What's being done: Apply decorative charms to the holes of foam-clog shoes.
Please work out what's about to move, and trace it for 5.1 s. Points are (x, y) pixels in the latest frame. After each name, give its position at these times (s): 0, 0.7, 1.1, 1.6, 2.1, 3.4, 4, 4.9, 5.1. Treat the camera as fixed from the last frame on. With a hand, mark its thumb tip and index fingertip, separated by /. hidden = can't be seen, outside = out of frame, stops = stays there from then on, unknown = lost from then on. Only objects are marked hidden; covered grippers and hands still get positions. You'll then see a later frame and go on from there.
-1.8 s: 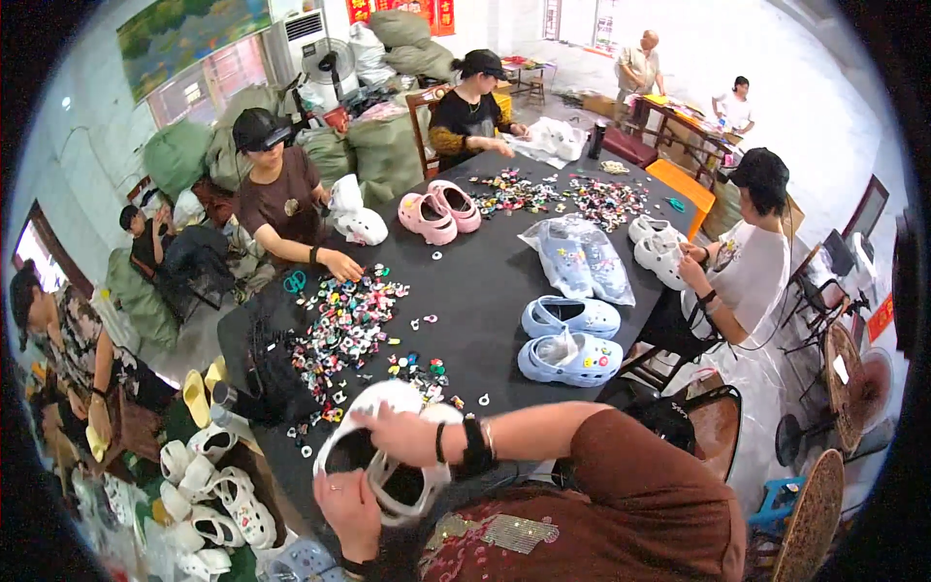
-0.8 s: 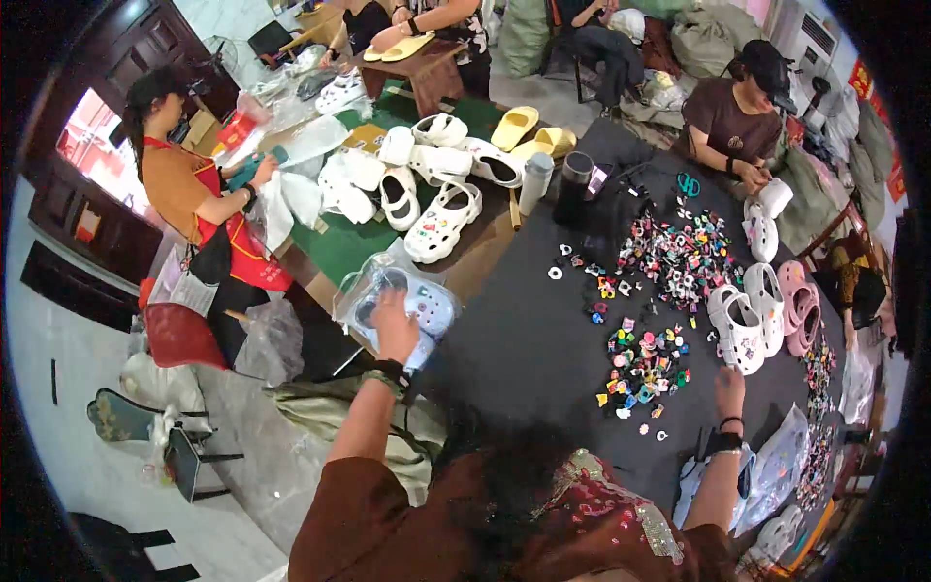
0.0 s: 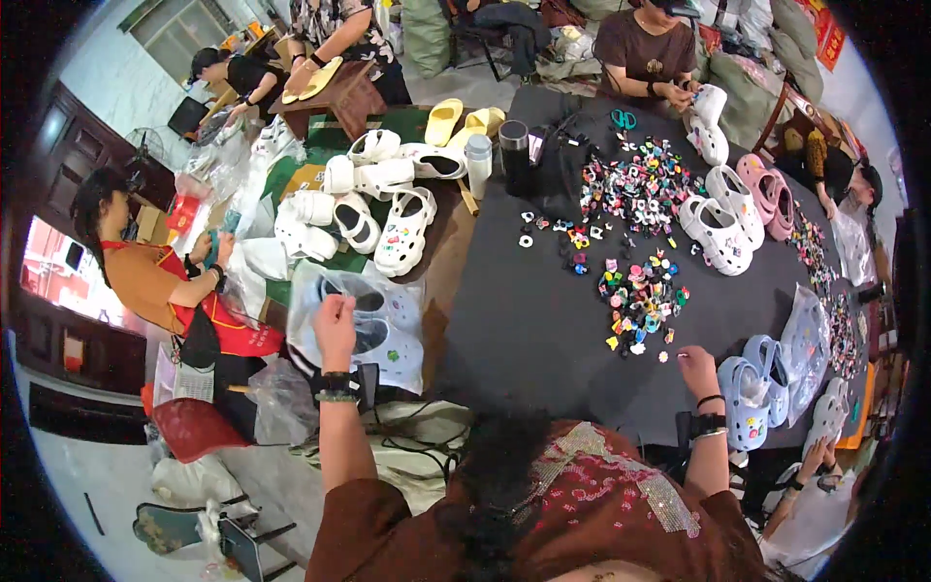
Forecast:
light blue clog with green and purple charms: (372, 301) (530, 309) (526, 305) (525, 306) (529, 308) (549, 278) (568, 279) (554, 297) (549, 273)
light blue clog with yellow and green charms: (372, 351) (553, 363) (543, 359) (544, 358) (552, 365) (581, 352) (589, 355) (593, 369) (571, 356)
clear plastic shoe bag: (359, 323) (537, 334) (535, 333) (534, 334) (544, 336) (569, 314) (595, 306) (624, 337) (704, 340)
left hand: (350, 301)/(348, 305) (466, 342)/(465, 341) (459, 356)/(463, 345) (497, 363)/(488, 326) (487, 359)/(486, 351) (506, 334)/(509, 334) (509, 339)/(506, 341) (520, 350)/(535, 341) (476, 335)/(481, 324)
right hand: (681, 360)/(682, 353) (638, 356)/(638, 349) (598, 338)/(604, 340) (596, 345)/(595, 354) (621, 355)/(624, 355) (654, 323)/(637, 313) (682, 313)/(684, 320) (715, 290)/(714, 301) (769, 324)/(772, 321)

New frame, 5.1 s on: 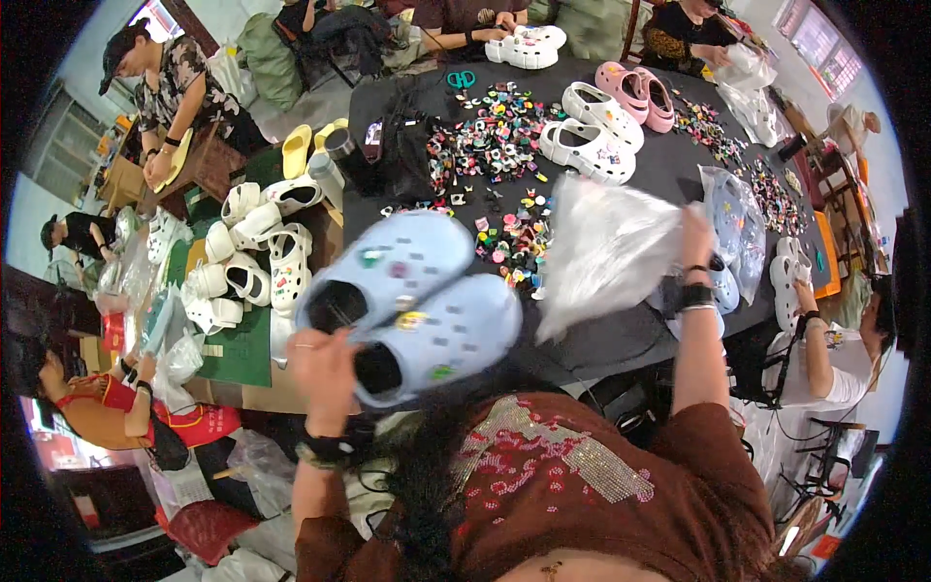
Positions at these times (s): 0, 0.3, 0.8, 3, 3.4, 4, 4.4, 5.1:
light blue clog with green and purple charms: (387, 271) (327, 285) (419, 295) stops
light blue clog with yellow and green charms: (439, 339) (390, 320) (463, 335) (468, 336) (468, 336) (466, 332) (465, 334) (469, 348)
clear plastic shoe bag: (608, 253) (660, 249) (631, 216) (729, 102) stops
left hand: (346, 357)/(343, 346) (329, 352)/(315, 340) (412, 339)/(406, 329) (224, 312)/(224, 295) (416, 346)/(427, 342) (461, 325)/(470, 319) (460, 332)/(465, 326) (470, 342)/(474, 339)
right hand: (665, 211)/(669, 206) (725, 200)/(715, 200) (678, 184)/(654, 175) (564, 322)/(563, 312) (558, 336)/(559, 330) (540, 308)/(546, 301) (523, 303)/(531, 291) (543, 289)/(546, 272)

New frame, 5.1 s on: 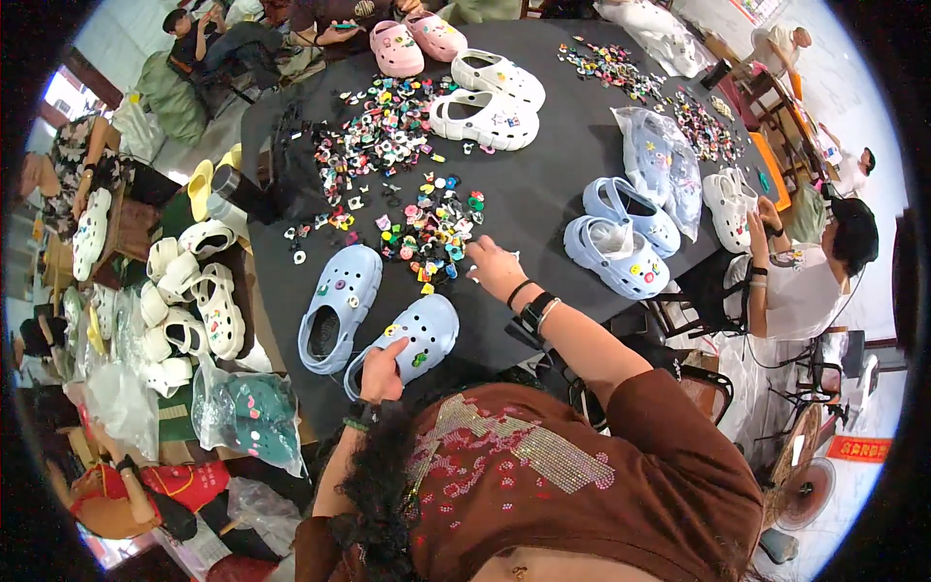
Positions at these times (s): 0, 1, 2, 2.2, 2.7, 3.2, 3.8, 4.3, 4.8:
small shoe charm: hidden hidden hidden (445, 259) (415, 327) stops
right hand: (475, 271)/(474, 253) (502, 256)/(502, 249) (454, 257)/(458, 251) (447, 265)/(451, 258) (420, 336)/(423, 326) (427, 337)/(427, 327) (421, 339)/(407, 307) stops

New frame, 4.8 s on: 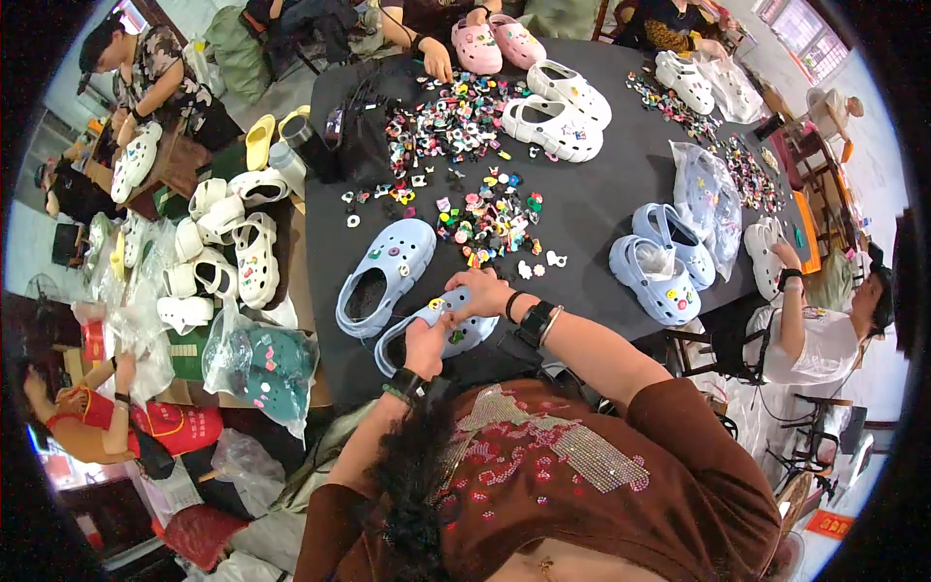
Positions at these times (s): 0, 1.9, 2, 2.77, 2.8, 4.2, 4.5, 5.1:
light blue clog with green and purple charms: (386, 275) (386, 275) (386, 275) (386, 275) (386, 275) (214, 288) (134, 257) (177, 247)
light blue clog with yellow and green charms: (439, 329) (445, 327) (444, 326) (438, 330) (438, 330) (262, 285) (152, 277) (212, 227)
left hand: (449, 315)/(451, 311) (436, 346)/(431, 343) (414, 345)/(408, 335) (313, 331)/(295, 318) (311, 333)/(294, 320) (224, 308)/(218, 302) (138, 304)/(128, 288) (356, 323)/(336, 290)
right hand: (452, 325)/(449, 290) (492, 294)/(488, 274) (520, 287)/(517, 269) unknown

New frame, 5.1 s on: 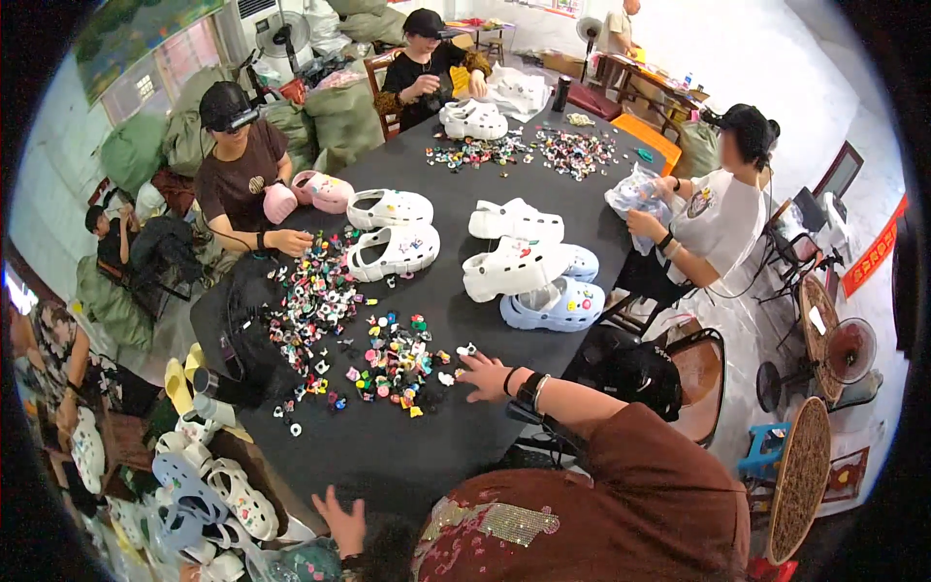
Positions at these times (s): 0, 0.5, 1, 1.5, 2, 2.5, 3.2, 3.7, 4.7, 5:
white clog with teal charm: (516, 223) (516, 223) (516, 223) (499, 234) (489, 242) (472, 248) (348, 480) (351, 491) (354, 486) (359, 483)
white clog with green and red charms: (516, 269) (516, 269) (516, 269) (500, 280) (497, 286) (495, 275) (410, 434) (397, 472) (406, 463) (404, 463)
left hand: (357, 504)/(322, 489) (429, 471)/(373, 453) unknown
right hand: (475, 404)/(456, 375) (486, 238)/(489, 225) (480, 245)/(480, 214) (498, 259)/(496, 249) (479, 277)/(476, 253) (481, 263)/(474, 252) (391, 480)/(387, 480) (402, 457)/(385, 455) (428, 440)/(417, 408) (427, 445)/(416, 412)

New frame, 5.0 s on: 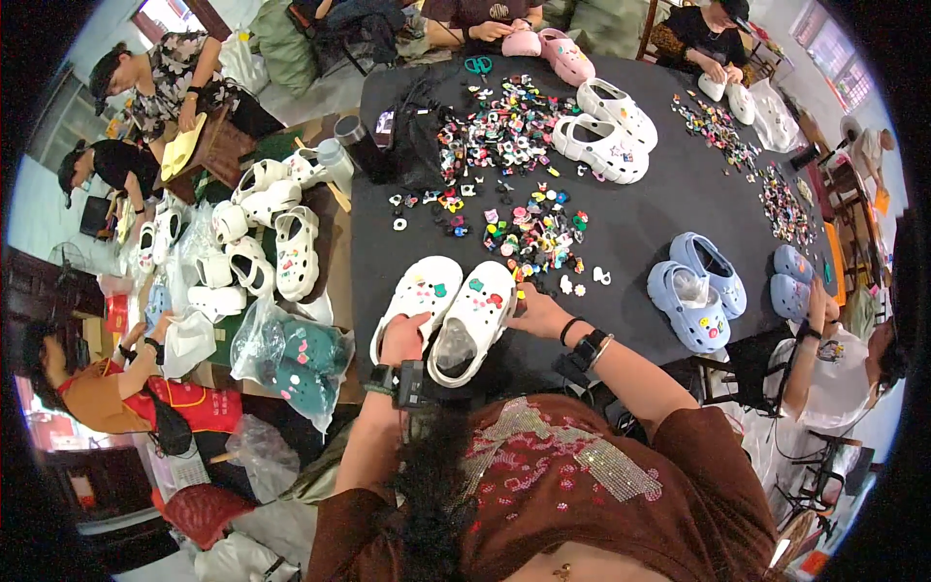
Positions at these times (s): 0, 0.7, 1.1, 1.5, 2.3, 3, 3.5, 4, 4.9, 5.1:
small shoe charm: hidden hidden hidden hidden (526, 273) (484, 307) stops
left hand: (425, 312)/(429, 311) (431, 318)/(423, 311) (429, 331)/(423, 323) (456, 330)/(456, 329) (465, 321)/(460, 327) (470, 317)/(474, 313) (477, 328)/(470, 319) (478, 328)/(473, 321) (485, 320)/(480, 304) (485, 316)/(475, 303)
right hand: (503, 323)/(517, 290) (519, 332)/(522, 308) (550, 309)/(549, 303) (535, 277)/(529, 271) (529, 278)/(531, 271) (494, 322)/(494, 312) (495, 314)/(487, 280) (496, 321)/(473, 267) (495, 321)/(472, 270) (492, 326)/(471, 277)

